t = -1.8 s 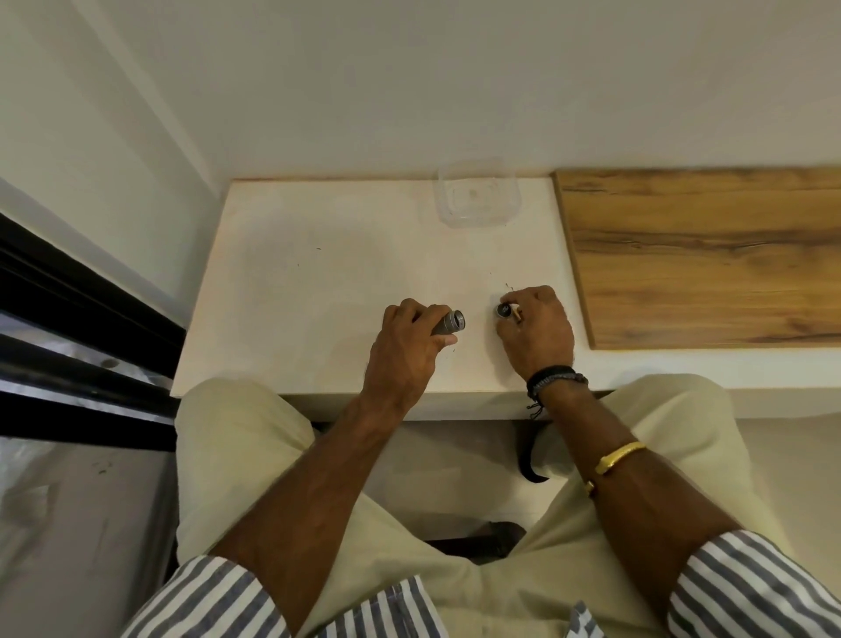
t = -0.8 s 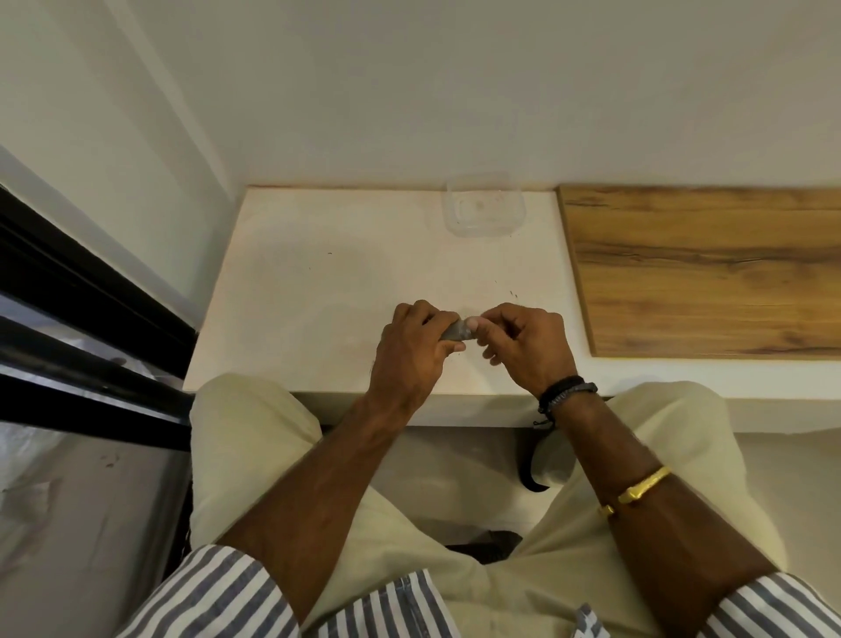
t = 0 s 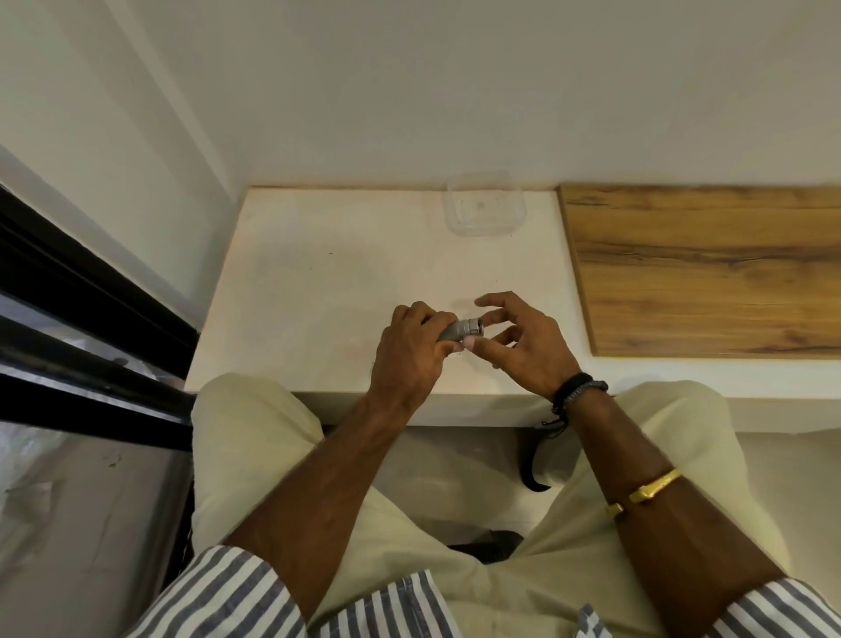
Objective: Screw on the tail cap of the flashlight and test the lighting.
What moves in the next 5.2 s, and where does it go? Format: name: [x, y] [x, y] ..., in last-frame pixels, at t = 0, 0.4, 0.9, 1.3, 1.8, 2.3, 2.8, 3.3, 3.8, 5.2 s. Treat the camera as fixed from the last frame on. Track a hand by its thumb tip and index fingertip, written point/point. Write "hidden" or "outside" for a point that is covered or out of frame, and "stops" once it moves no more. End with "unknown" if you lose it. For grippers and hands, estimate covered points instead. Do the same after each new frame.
silver flashlight: [449, 332] [453, 338] [451, 336] [448, 334] [453, 336] [451, 333] [452, 333] [451, 333] [457, 335] [503, 326]
flashlight tail cap: [476, 326] [478, 336] [476, 332] [473, 330] [474, 334] [475, 330] [476, 326] [476, 328] [475, 328] [542, 315]
left hand: [457, 341]/[447, 319] [462, 345]/[454, 323] [459, 343]/[450, 323] [455, 343]/[446, 321] [461, 345]/[454, 322] [459, 341]/[450, 322] [458, 340]/[451, 321] [459, 337]/[454, 321] [460, 341]/[459, 335] [369, 287]/[426, 300]
right hand: [467, 331]/[476, 308] [481, 314]/[488, 357] [471, 326]/[476, 341] [466, 340]/[470, 313] [478, 315]/[484, 348] [471, 335]/[472, 323] [468, 327]/[476, 320] [476, 326]/[479, 328] [474, 315]/[480, 325] [538, 311]/[524, 311]

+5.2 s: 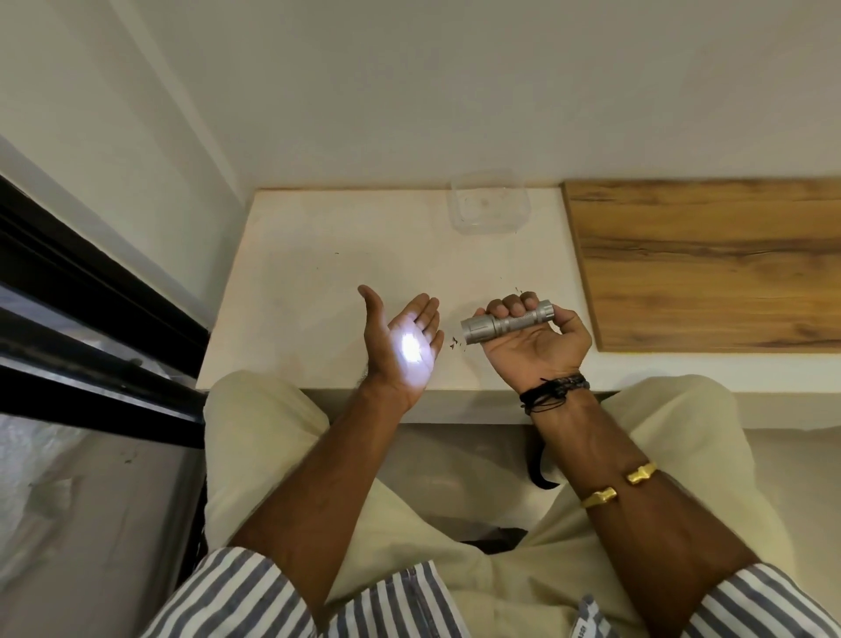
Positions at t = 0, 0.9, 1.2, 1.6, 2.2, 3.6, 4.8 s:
silver flashlight: [507, 322] [507, 322] [508, 323] [508, 324] [506, 324] [511, 271] [518, 277]
flashlight tail cap: [545, 310] [546, 310] [547, 312] [548, 313] [545, 312] [538, 288] [538, 289]
left hand: [374, 285]/[431, 298] [373, 285]/[428, 295] [374, 285]/[428, 294] [376, 284]/[429, 294] [374, 285]/[429, 295] [393, 305]/[395, 295] [392, 302]/[402, 296]
right hand: [542, 307]/[528, 306] [543, 307]/[527, 307] [544, 308]/[527, 308] [543, 309]/[529, 309] [542, 308]/[527, 308] [503, 283]/[515, 260] [509, 281]/[520, 259]

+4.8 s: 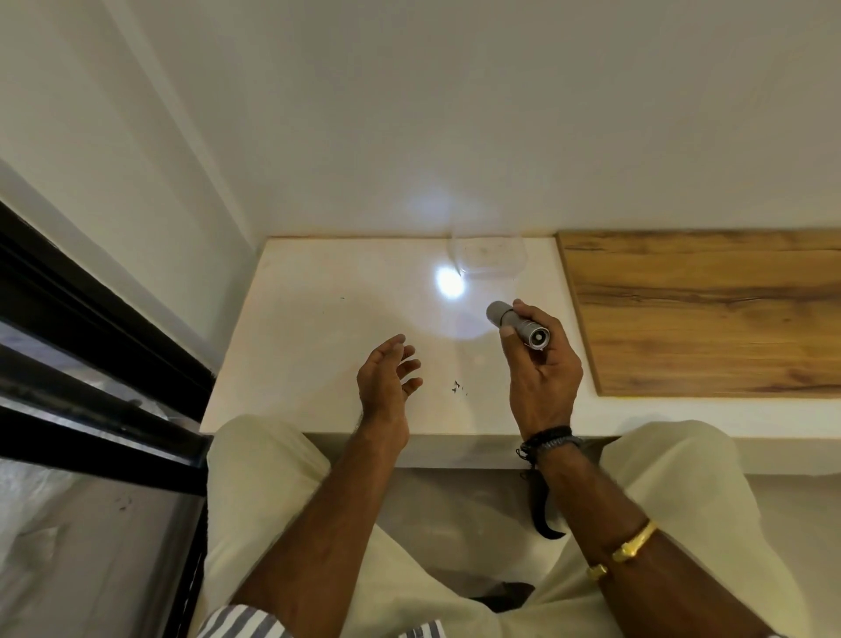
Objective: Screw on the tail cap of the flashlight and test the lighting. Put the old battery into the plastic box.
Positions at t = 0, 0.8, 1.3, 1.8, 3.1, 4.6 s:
silver flashlight: [518, 325] [521, 367] [501, 368] [452, 328] [403, 223] [400, 223]
flashlight tail cap: [537, 337] [558, 356] [531, 348] [451, 321] [402, 208] [399, 204]
left hand: [397, 347]/[405, 341] [395, 336]/[445, 352] [450, 357]/[444, 344] [442, 331]/[437, 309] [402, 219]/[397, 205] [500, 343]/[492, 326]
right hand: [509, 328]/[519, 308] [556, 347]/[537, 348] [500, 360]/[502, 344] [437, 340]/[443, 309] [402, 221]/[403, 211] [542, 341]/[545, 328]

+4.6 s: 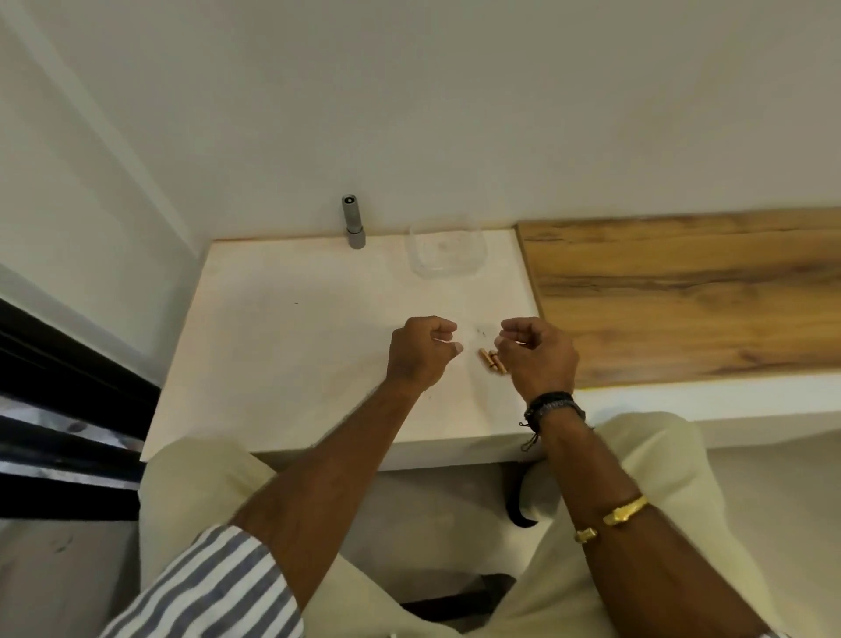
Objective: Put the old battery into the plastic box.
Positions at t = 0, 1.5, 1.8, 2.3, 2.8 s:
copper-colored battery: [486, 359] [447, 254] [438, 235] [428, 248] [428, 248]
copper-colored battery: [497, 362] [466, 244] [447, 229] [440, 244] [440, 244]
copper-colored battery: hidden [474, 247] [450, 227] [442, 233] [442, 233]
left hand: [459, 344]/[451, 327] [439, 249]/[442, 251] [426, 230]/[431, 228] [412, 235]/[412, 231] [408, 250]/[406, 246]
right hand: [502, 340]/[504, 327] [474, 249]/[470, 247] [453, 226]/[452, 227] [473, 226]/[462, 215] [491, 254]/[483, 236]

